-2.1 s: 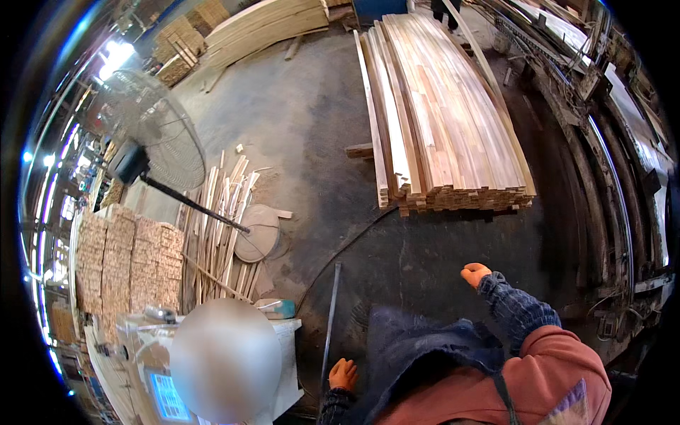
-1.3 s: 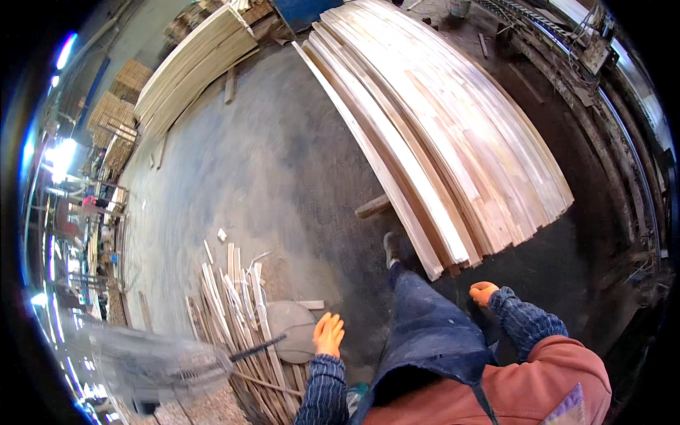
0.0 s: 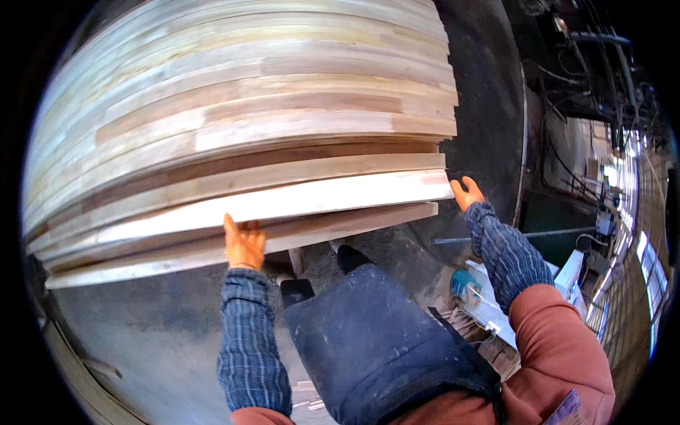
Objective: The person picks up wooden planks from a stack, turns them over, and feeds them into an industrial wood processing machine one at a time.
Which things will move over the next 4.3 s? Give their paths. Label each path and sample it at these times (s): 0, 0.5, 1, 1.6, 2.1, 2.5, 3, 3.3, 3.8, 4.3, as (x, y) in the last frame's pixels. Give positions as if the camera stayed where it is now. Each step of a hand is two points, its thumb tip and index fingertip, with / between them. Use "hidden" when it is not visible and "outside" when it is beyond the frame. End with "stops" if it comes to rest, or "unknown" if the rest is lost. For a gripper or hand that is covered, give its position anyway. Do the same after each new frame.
bundle of pale wooden planks: (271, 202) (257, 212) (209, 231) (142, 281) (103, 319) (93, 363) hidden hidden (98, 409) hidden
left hand: (223, 216)/(235, 216) (224, 200)/(237, 204) (233, 220)/(248, 208) (229, 262)/(220, 270) (118, 288)/(133, 255) (133, 400)/(135, 361) unknown
right hand: (452, 181)/(465, 179) (435, 177)/(439, 181) (464, 185)/(466, 195) (352, 315)/(327, 273) (502, 330)/(476, 281) (509, 317)/(509, 281) unknown

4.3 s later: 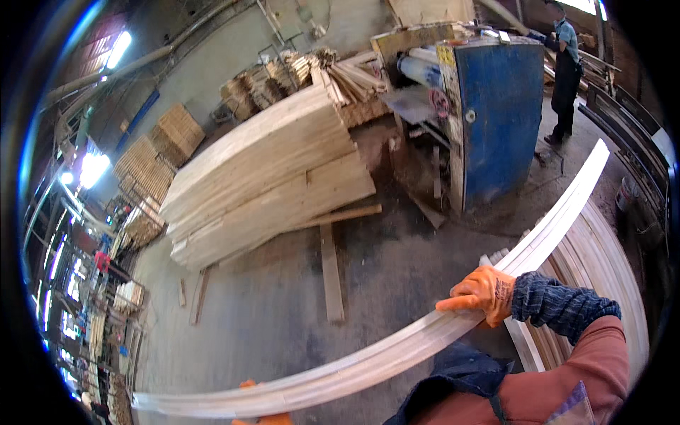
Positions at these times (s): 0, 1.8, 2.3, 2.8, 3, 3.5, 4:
bundle of pale wooden planks: (414, 342) (314, 95) (295, 82) (315, 68) (332, 61) (341, 65) (311, 82)
left hand: (255, 401)/(240, 391) (184, 146)/(186, 143) unknown
right hand: (477, 323)/(435, 304) (315, 91)/(302, 80) (284, 93)/(280, 84) (344, 56)/(346, 56) (382, 54)/(389, 47) (391, 55)/(382, 54) (374, 58)/(376, 54)

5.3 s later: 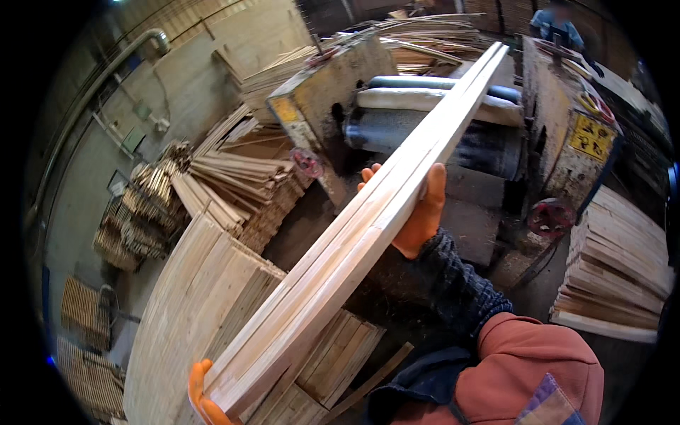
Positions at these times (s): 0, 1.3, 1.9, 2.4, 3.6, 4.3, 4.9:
bundle of pale wooden planks: (377, 212) (442, 163) (437, 165) (443, 161) (443, 170) (440, 166) (429, 174)
left hand: (206, 397)/(199, 365) (321, 366)/(261, 325) (309, 392)/(276, 329) (300, 389)/(287, 343) (345, 361)/(342, 333) (338, 371)/(334, 344) (338, 366)/(331, 340)
right hand: (447, 170)/(390, 159) (468, 152)/(418, 141) (474, 154)/(425, 138) (471, 158)/(429, 140) (434, 166)/(428, 155) (425, 166)/(418, 155) (424, 166)/(412, 159)

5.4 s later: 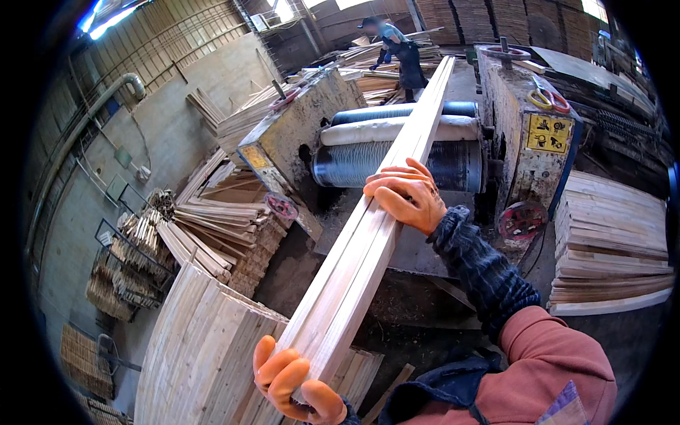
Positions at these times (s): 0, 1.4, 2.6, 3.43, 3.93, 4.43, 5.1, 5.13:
bundle of pale wooden planks: (377, 212) (376, 209) (399, 189) (402, 185) (362, 209) (340, 273) (203, 382) (203, 382)
bundle of pale wooden planks: hidden hidden hidden (367, 122) (331, 184) (328, 199) outside outside
left hand: (313, 388)/(308, 367) (307, 392)/(305, 371) outside/(299, 404) (333, 415)/(320, 384) (402, 376)/(365, 356) (409, 357)/(368, 333) outside outside
right hand: (381, 201)/(370, 195) (377, 204)/(366, 200) (433, 149)/(401, 142) (436, 148)/(396, 140) (374, 141)/(347, 135) (366, 148)/(334, 139) (268, 387)/(230, 371) (279, 399)/(238, 373)

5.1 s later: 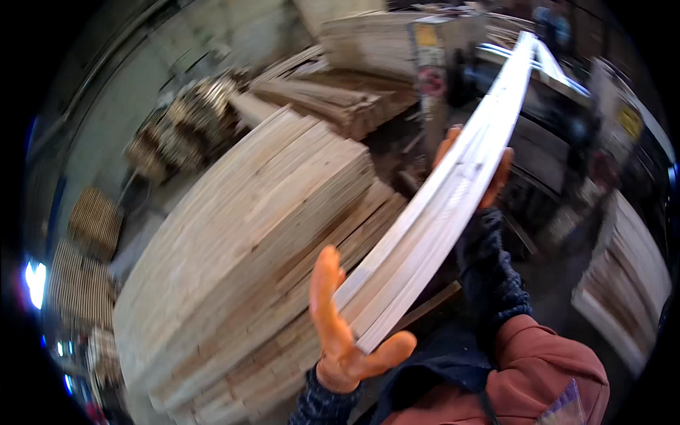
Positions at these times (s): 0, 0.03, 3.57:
bundle of pale wooden planks: (452, 191) (460, 184) (482, 145)
left hand: (416, 329)/(323, 259) (408, 342)/(314, 269) unknown
right hand: (495, 142)/(455, 122) (508, 151)/(468, 124) (482, 165)/(453, 136)

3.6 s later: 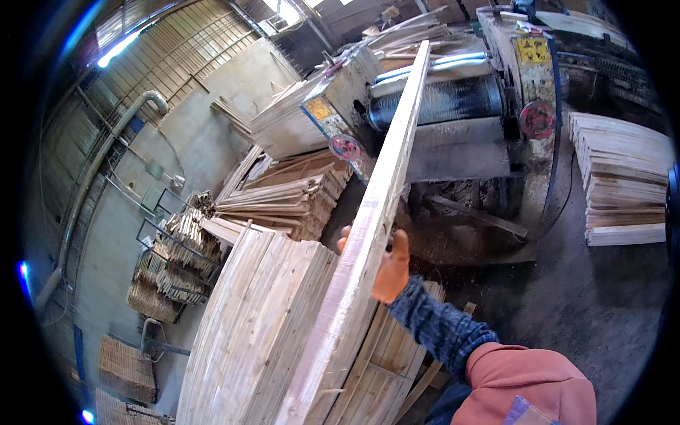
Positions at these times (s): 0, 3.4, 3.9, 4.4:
bundle of pale wooden planks: (367, 228) (401, 102) hidden hidden
right hand: (387, 235)/(354, 220) (398, 117)/(393, 97) (427, 212)/(427, 223) (391, 261)/(397, 261)

